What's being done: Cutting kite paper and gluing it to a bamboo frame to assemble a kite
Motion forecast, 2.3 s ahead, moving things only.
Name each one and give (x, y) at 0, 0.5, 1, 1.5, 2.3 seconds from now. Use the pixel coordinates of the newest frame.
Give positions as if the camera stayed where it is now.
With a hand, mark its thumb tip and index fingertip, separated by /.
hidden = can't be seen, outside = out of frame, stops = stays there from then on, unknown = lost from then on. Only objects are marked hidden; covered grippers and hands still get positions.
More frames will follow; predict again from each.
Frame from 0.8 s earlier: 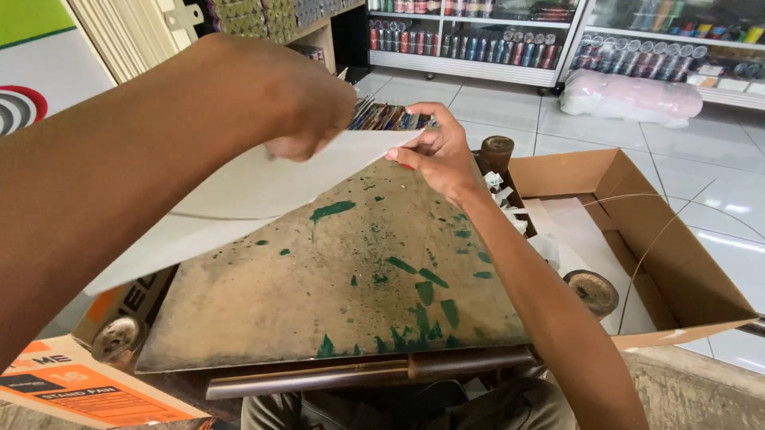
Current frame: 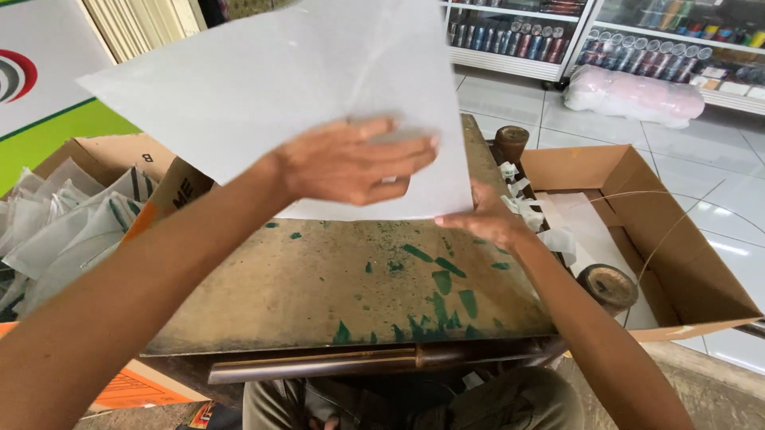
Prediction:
white paper kite with bamboo frame: (305, 96) (350, 118) (332, 148) (349, 176) (344, 180)
left hand: (391, 177)/(402, 172) (360, 228)/(378, 205) (345, 285)/(366, 245) (352, 297)/(380, 252) (344, 292)/(362, 256)
right hand: (437, 228)/(445, 193) (444, 249)/(451, 204) (455, 256)/(450, 223) (452, 242)/(478, 161) (378, 265)/(371, 222)

